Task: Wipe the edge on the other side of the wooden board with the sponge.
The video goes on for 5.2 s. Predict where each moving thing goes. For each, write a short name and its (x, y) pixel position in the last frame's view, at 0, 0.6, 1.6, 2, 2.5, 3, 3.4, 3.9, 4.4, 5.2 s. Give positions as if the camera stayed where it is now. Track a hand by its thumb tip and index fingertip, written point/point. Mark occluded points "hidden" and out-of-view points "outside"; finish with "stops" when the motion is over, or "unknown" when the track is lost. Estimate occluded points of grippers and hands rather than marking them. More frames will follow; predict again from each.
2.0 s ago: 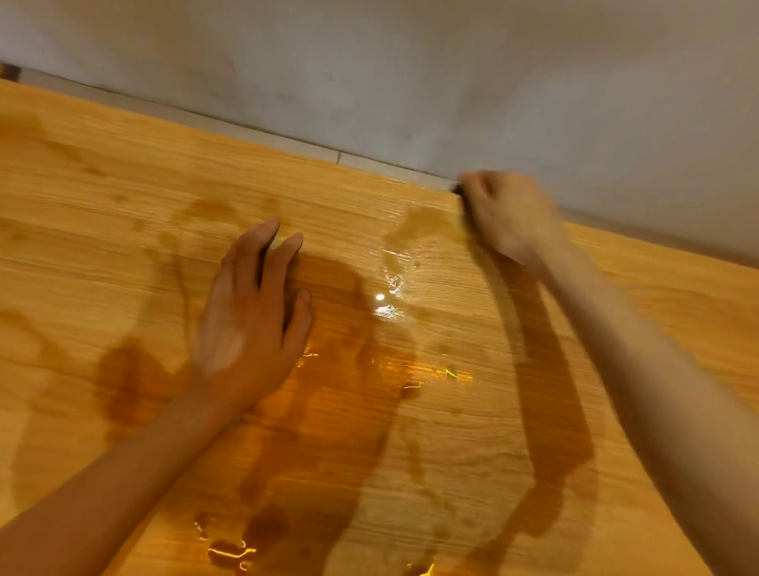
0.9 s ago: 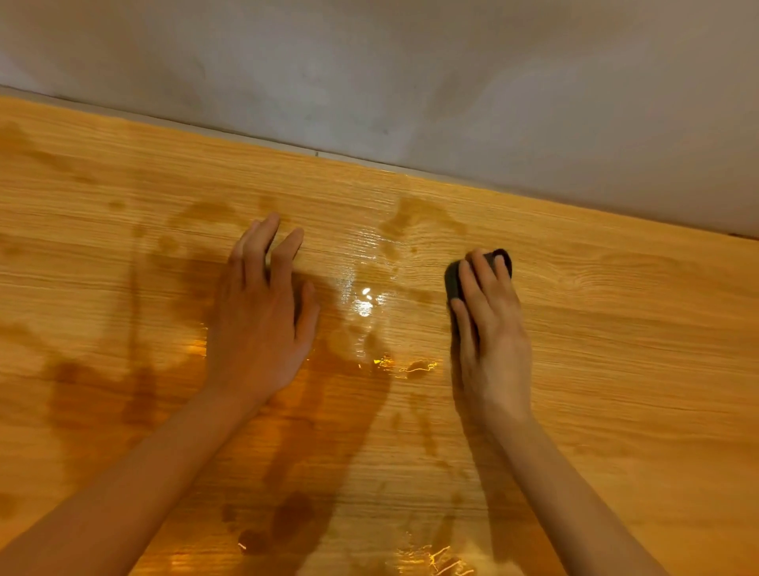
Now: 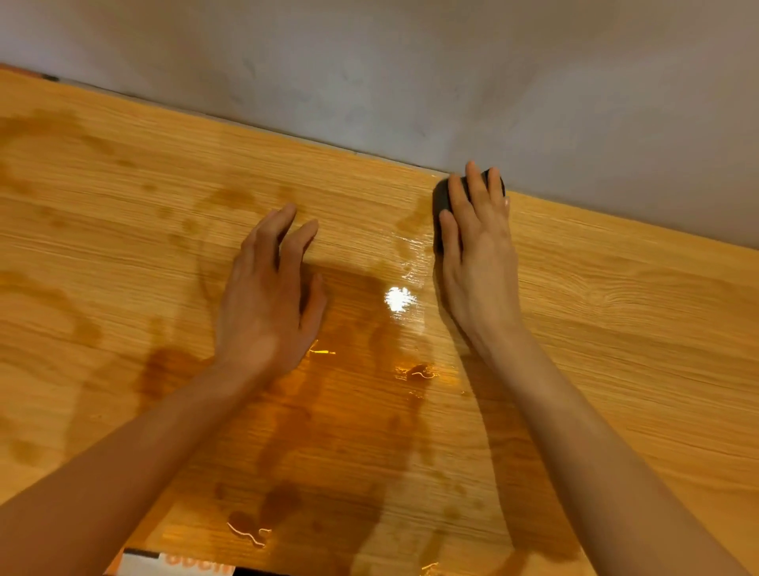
dark grey sponge: (467, 208) (417, 268) (422, 301) (546, 359) (528, 380) (408, 380) (455, 469) (471, 504) (415, 499) (394, 404)
left hand: (315, 273)/(301, 228) (318, 273)/(303, 227) (318, 272)/(305, 227) (312, 294)/(299, 240) (273, 354)/(267, 303) (272, 353)/(266, 304) (274, 354)/(265, 306) (270, 355)/(264, 304) (268, 353)/(264, 304) (209, 450)/(212, 384)
right hand: (451, 213)/(456, 178) (393, 282)/(401, 237) (397, 306)/(406, 269) (535, 359)/(550, 321) (513, 389)/(516, 348) (392, 402)/(384, 359) (434, 475)/(451, 431) (450, 501)/(470, 458) (394, 502)/(407, 459) (378, 405)/(389, 364)

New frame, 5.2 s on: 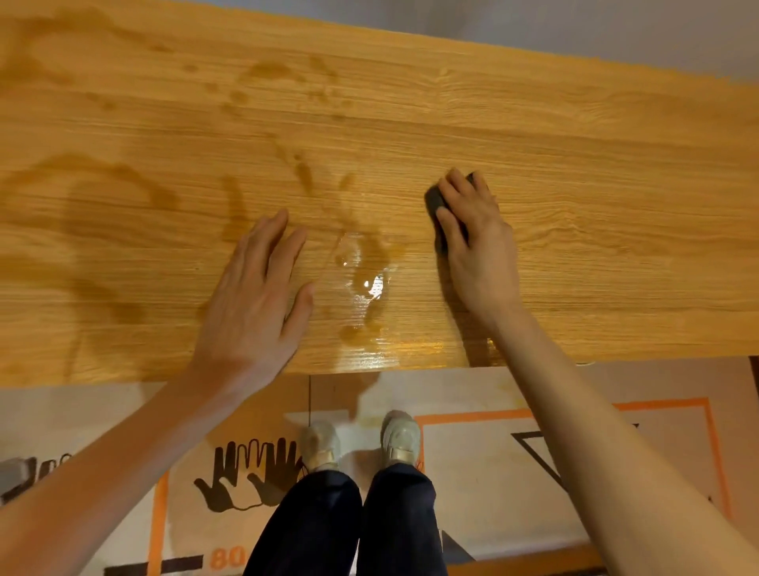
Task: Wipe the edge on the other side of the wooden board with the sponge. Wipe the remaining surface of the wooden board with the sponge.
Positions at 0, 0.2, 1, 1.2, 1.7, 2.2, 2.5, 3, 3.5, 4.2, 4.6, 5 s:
dark grey sponge: (457, 210) (390, 301) (557, 293) (458, 312) (514, 337) (592, 355) (512, 350) (574, 356) (472, 359) (398, 359) (185, 358) (208, 360)
left hand: (308, 279)/(292, 231) (310, 281)/(291, 231) (310, 278)/(296, 231) (309, 278)/(291, 230) (308, 279)/(290, 226) (307, 278)/(294, 228) (306, 278)/(293, 230) (304, 277)/(290, 229) (304, 274)/(292, 230) (109, 276)/(107, 231) (104, 272)/(104, 228) (101, 276)/(104, 230)
right hand: (446, 209)/(443, 181) (372, 319)/(367, 286) (545, 290)/(544, 264) (444, 326)/(440, 297) (500, 347)/(503, 308) (583, 381)/(577, 329) (517, 366)/(497, 338) (559, 365)/(578, 330) (460, 364)/(473, 324) (385, 371)/(383, 342) (202, 371)/(173, 349) (178, 375)/(193, 335)

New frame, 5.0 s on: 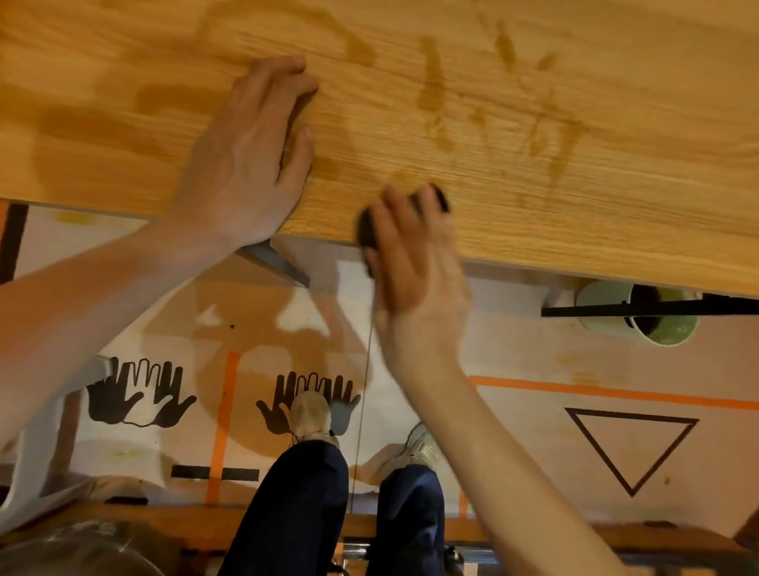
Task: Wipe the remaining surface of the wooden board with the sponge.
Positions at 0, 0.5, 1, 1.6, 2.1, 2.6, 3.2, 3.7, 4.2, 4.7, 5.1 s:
dark grey sponge: (403, 227) (542, 224) (567, 155) (484, 228) (451, 201) (399, 167) (462, 115) (508, 112) (512, 81) (548, 77) (575, 68)
left hand: (306, 122)/(304, 78) (310, 128)/(307, 80) (312, 131)/(309, 83) (310, 133)/(307, 79) (314, 129)/(305, 66) (313, 135)/(305, 76) (315, 138)/(301, 82) (308, 57)/(305, 15) (332, 12)/outside (332, 13)/outside (331, 14)/outside
right hand: (378, 235)/(385, 201) (510, 216)/(547, 181) (551, 147)/(565, 119) (457, 236)/(465, 194) (429, 203)/(412, 201) (378, 190)/(369, 148) (440, 107)/(447, 80) (491, 97)/(503, 75) (495, 72)/(499, 45) (538, 66)/(550, 49) (562, 57)/(576, 37)

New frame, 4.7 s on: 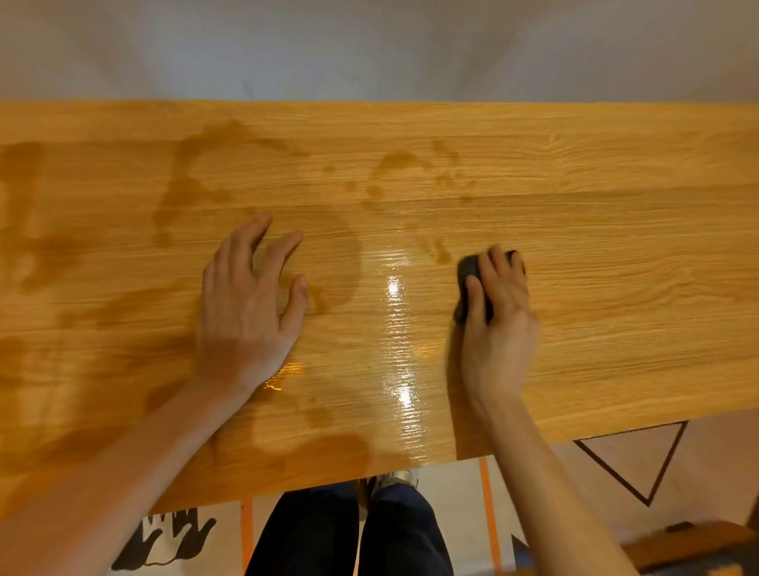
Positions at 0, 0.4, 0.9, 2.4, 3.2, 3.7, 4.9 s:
dark grey sponge: (487, 286) (507, 274) (453, 239) (373, 165) (497, 175) (487, 147) (379, 110)
left hand: (298, 275)/(286, 236) (297, 274)/(285, 238) (302, 276)/(290, 238) (303, 275)/(292, 236) (257, 181)/(248, 142) stops
right hand: (477, 282)/(484, 258) (495, 269)/(502, 243) (444, 237)/(446, 210) (363, 169)/(353, 150) (490, 173)/(492, 151) (477, 146)/(478, 124) (373, 70)/(378, 106)

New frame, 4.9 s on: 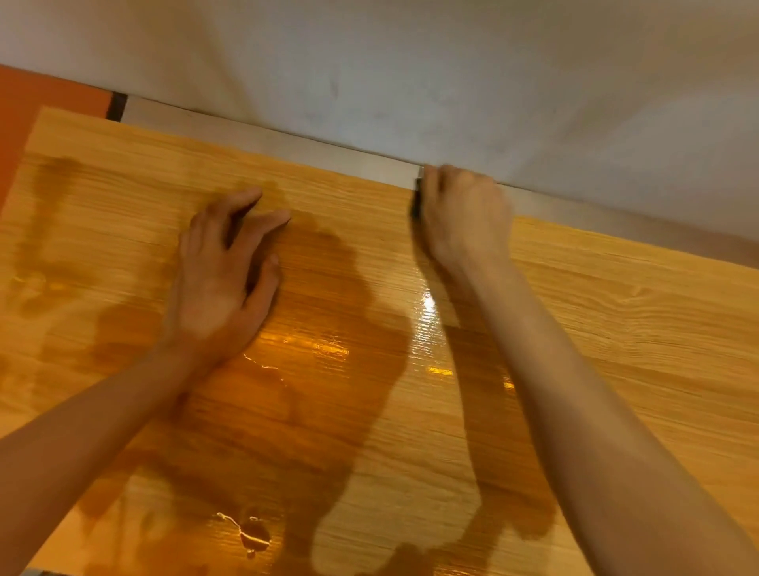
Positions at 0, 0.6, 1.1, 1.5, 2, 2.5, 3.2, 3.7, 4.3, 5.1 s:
dark grey sponge: (434, 200) (372, 191) (351, 178) (226, 156) (336, 200) (301, 221) (245, 242) (218, 210) (374, 272) (211, 304)
left hand: (275, 253)/(277, 213) (272, 254)/(271, 209) (112, 227)/(123, 189) (116, 232)/(121, 190) (122, 232)/(130, 191) (115, 231)/(125, 191) (115, 230)/(124, 190) (112, 228)/(125, 188) (114, 227)/(127, 191) (108, 225)/(119, 188)
right hand: (438, 159)/(436, 191) (362, 163)/(366, 173) (336, 153)/(346, 190) (197, 126)/(227, 159) (315, 209)/(331, 174) (279, 222)/(300, 185) (222, 243)/(238, 199) (190, 207)/(207, 167) (355, 271)/(379, 234) (185, 304)/(206, 264)

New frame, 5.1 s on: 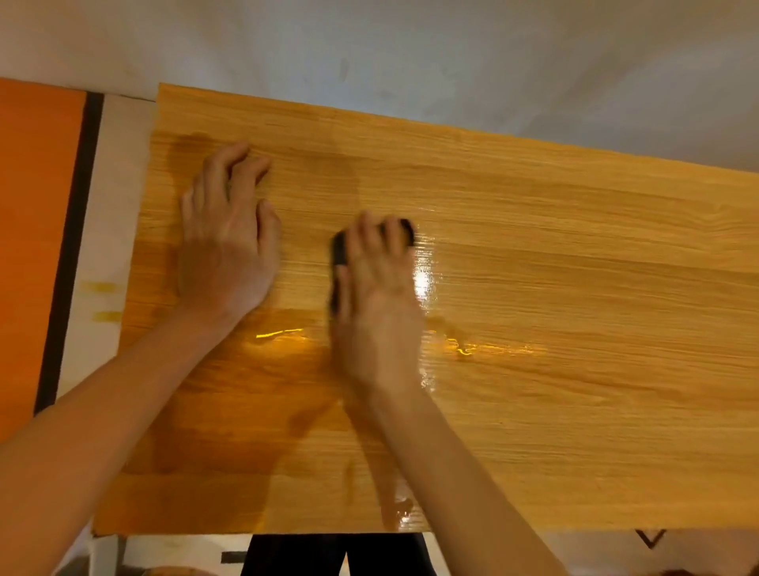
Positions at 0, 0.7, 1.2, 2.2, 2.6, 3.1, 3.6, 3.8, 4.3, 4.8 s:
dark grey sponge: (370, 261) (348, 293) (457, 405) (378, 403) (352, 342) (347, 402) (450, 392) (313, 411) (312, 433) (366, 457)
left hand: (257, 196)/(257, 159) (272, 322)/(265, 275) (273, 319)/(264, 273) (270, 315)/(265, 269) (272, 315)/(270, 270) (270, 319)/(266, 272) (239, 398)/(225, 346) (239, 408)/(225, 350) (238, 403)/(227, 351) (232, 398)/(226, 349)
right hand: (349, 263)/(357, 224) (328, 303)/(329, 258) (437, 418)/(432, 371) (359, 419)/(346, 382) (326, 349)/(322, 313) (319, 412)/(321, 367) (437, 390)/(450, 351) (288, 420)/(296, 372) (288, 439)/(300, 394) (347, 464)/(363, 410)

